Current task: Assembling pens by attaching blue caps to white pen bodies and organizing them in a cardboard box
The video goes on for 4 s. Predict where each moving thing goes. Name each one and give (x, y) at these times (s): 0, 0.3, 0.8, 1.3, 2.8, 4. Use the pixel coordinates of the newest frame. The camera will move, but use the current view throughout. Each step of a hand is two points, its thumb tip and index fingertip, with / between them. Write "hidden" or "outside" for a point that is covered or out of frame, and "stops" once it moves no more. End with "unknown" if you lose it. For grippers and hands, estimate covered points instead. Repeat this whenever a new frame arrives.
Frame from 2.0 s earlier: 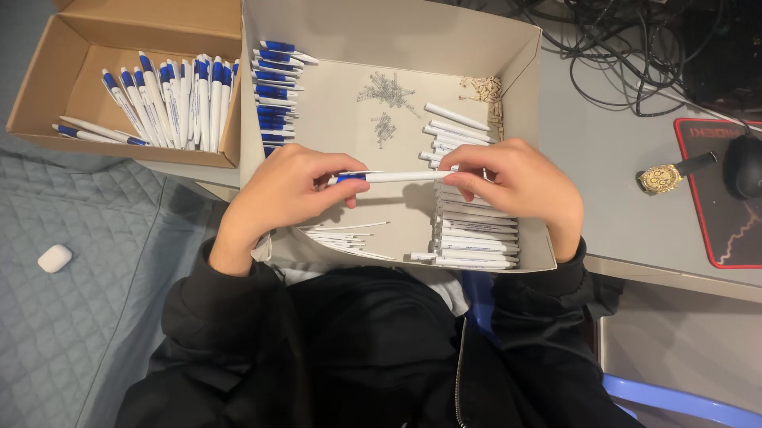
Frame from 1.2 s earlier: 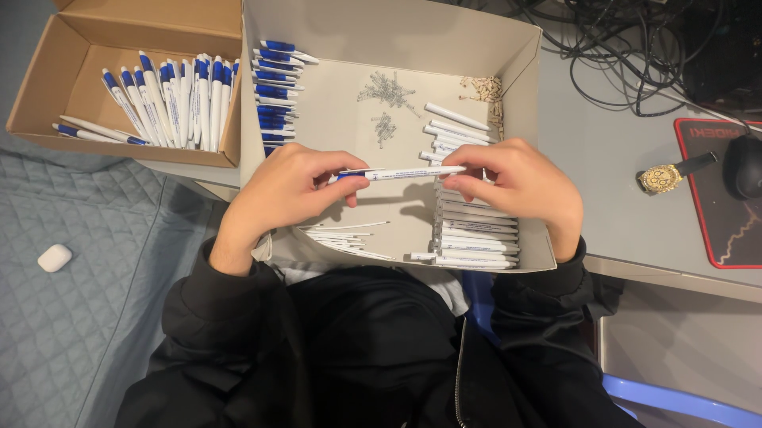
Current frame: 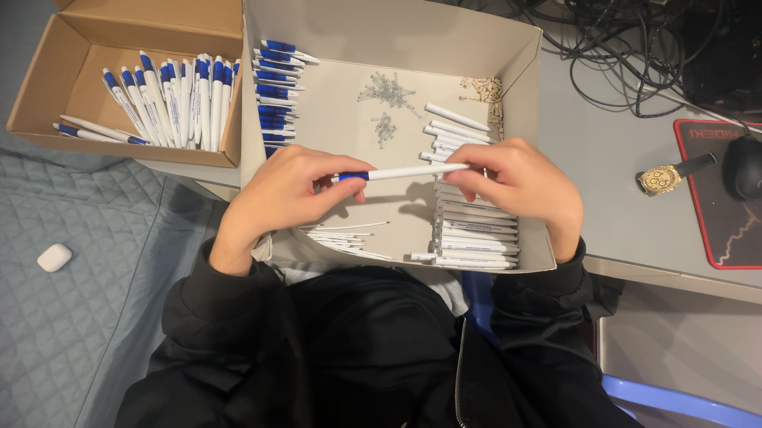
right hand: (450, 173)/(449, 186) (450, 178)/(452, 193) (449, 173)/(462, 205) (450, 173)/(446, 189) (449, 177)/(450, 196) (445, 178)/(464, 209)

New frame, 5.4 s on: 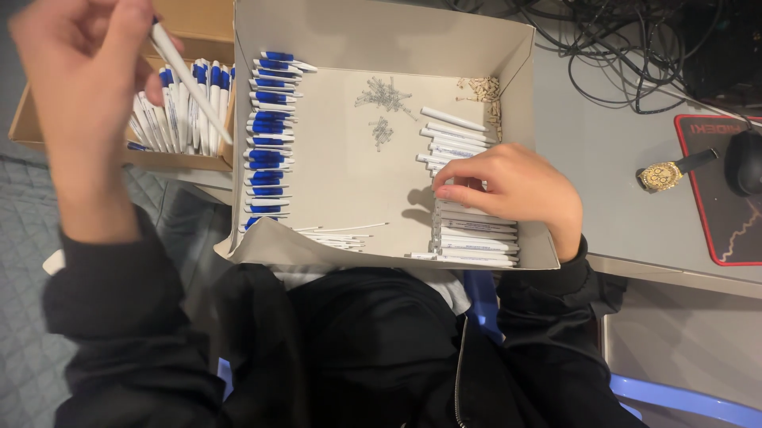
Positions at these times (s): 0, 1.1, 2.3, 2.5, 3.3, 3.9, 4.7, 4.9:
white pen with blue cap: (185, 74) (205, 110) stops
thin white ink refill: hidden hidden hidden (322, 212) (353, 138) (374, 91) (372, 90) hidden
left hand: outside/(163, 16) (321, 136)/(312, 138) (351, 220)/(346, 222) (368, 184)/(360, 190) (370, 108)/(355, 116) (365, 93)/(360, 104) (367, 93)/(365, 99) (365, 127)/(366, 123)

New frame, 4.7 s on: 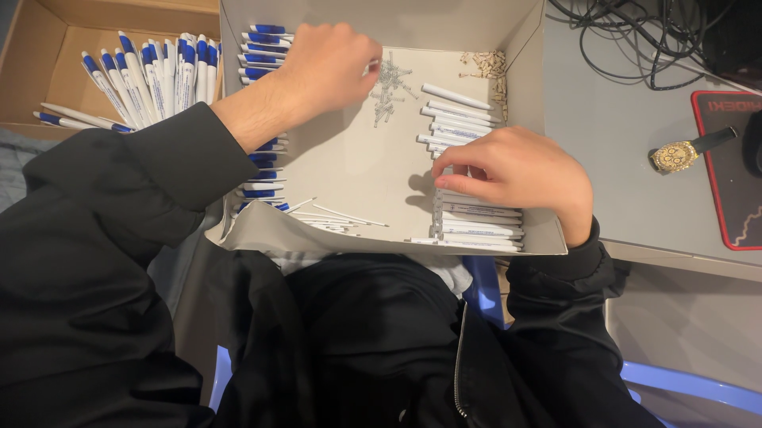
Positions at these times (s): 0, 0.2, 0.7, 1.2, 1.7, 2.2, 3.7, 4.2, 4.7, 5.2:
thin white ink refill: (370, 65) hidden hidden hidden hidden hidden (424, 144) (424, 145) (425, 153) (403, 148)
small metal spring: hidden hidden hidden hidden hidden (437, 146) (429, 144) (428, 145) (440, 153) (409, 149)
left hand: (364, 69)/(363, 76) (363, 106)/(364, 102) (373, 128)/(373, 109) (374, 105)/(378, 103) (384, 122)/(374, 127) (431, 142)/(417, 138) (414, 145)/(405, 157) (412, 146)/(403, 158) (419, 160)/(425, 149) (398, 149)/(365, 149)
right hand: (444, 178)/(441, 184) (443, 179)/(442, 183) (442, 180)/(442, 183) (443, 181)/(441, 185) (445, 177)/(441, 184) (448, 152)/(452, 161) (459, 155)/(457, 148) (458, 154)/(457, 150) (459, 155)/(447, 151) (478, 112)/(480, 113)

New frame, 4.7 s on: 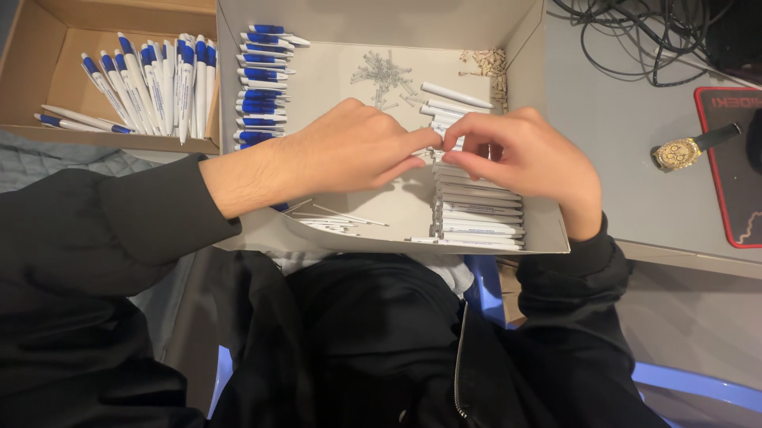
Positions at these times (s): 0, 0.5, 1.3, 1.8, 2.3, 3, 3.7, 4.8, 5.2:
white pen barrel: (456, 96) (456, 96) (451, 87) (416, 137) (407, 152) (408, 160) (401, 166) (405, 173) (407, 174)
thin white ink refill: (424, 151) (401, 146) (378, 132) (362, 123) (374, 137) hidden hidden hidden hidden
small metal spring: (438, 151) (407, 148) (386, 135) (372, 126) hidden hidden hidden hidden hidden
left hand: (418, 158)/(423, 147) (397, 147)/(363, 147) (305, 123)/(328, 139) (302, 116)/(321, 125) (303, 115)/(329, 133) (272, 147)/(252, 134) (259, 179)/(259, 173) (354, 189)/(396, 169) (351, 187)/(402, 164)
right hand: (458, 153)/(446, 149) (477, 110)/(479, 110) (462, 86)/(465, 87) (434, 150)/(433, 143) (421, 166)/(426, 154) (417, 175)/(435, 168) (422, 180)/(417, 178) (411, 185)/(410, 180) (439, 128)/(423, 116)

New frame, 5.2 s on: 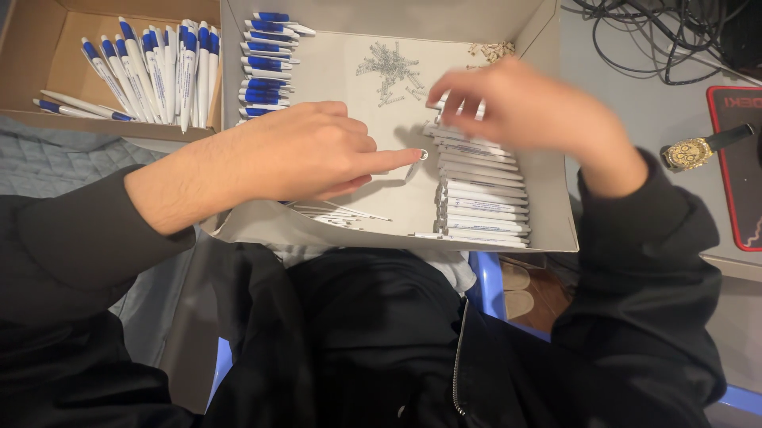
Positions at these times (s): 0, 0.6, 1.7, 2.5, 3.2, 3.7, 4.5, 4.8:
white pen barrel: (416, 166) (415, 167) (416, 165) (417, 164) (412, 163) (409, 162) (422, 143) (430, 142)
blue pen cap with white clip: hidden hidden (371, 175) (369, 174) (362, 170) (392, 117) (384, 127) (386, 134)
small beige pen clicker piece: hidden hidden (435, 142) (425, 147) (417, 141) (413, 143) (404, 135) (401, 139)
left hand: (358, 179)/(410, 157) (355, 171)/(410, 154) (355, 178)/(413, 151) (353, 176)/(415, 149) (347, 177)/(412, 141) (369, 123)/(408, 107) (381, 132)/(388, 125) (385, 139)/(392, 131)
right hand: (449, 120)/(433, 107) (511, 77)/(509, 91) (447, 139)/(442, 144) (433, 146)/(431, 151) (425, 141)/(420, 141) (417, 154)/(394, 127) (415, 153)/(412, 146) (415, 151)/(404, 141)

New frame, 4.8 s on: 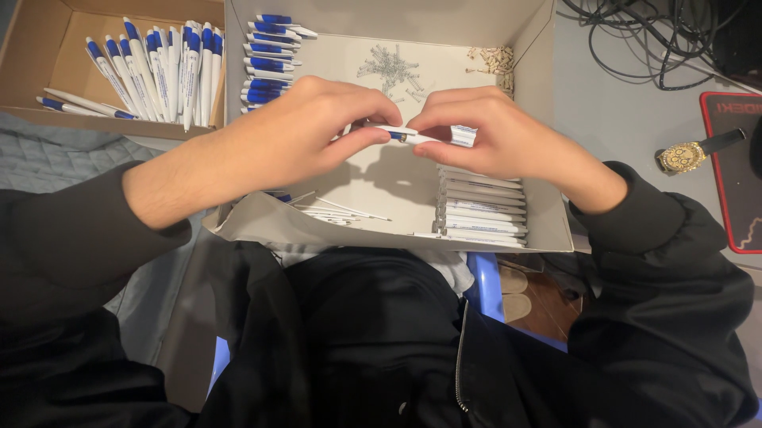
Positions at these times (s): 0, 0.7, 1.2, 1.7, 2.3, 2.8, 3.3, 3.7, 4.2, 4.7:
white pen barrel: (431, 141) (437, 143) (426, 141) (422, 146) (422, 146) (421, 148) (427, 147) (421, 149) (420, 152) (428, 151)
blue pen cap with white clip: (388, 133) (367, 141) (366, 137) (366, 145) (364, 148) stops
left hand: (388, 138)/(394, 130) (400, 150)/(401, 144) (386, 150)/(390, 129) (383, 153)/(385, 148) (387, 154)/(391, 149) (386, 159)/(386, 150) (381, 147)/(385, 155) (386, 168)/(383, 149) (387, 162)/(385, 149) (382, 147)/(388, 154)
right hand: (416, 150)/(406, 141) (420, 164)/(423, 132) (451, 153)/(434, 137) (454, 137)/(432, 145) (457, 143)/(436, 152) (451, 140)/(456, 178) (450, 153)/(435, 151) (445, 146)/(451, 177) (444, 146)/(449, 175) (442, 159)/(434, 164)

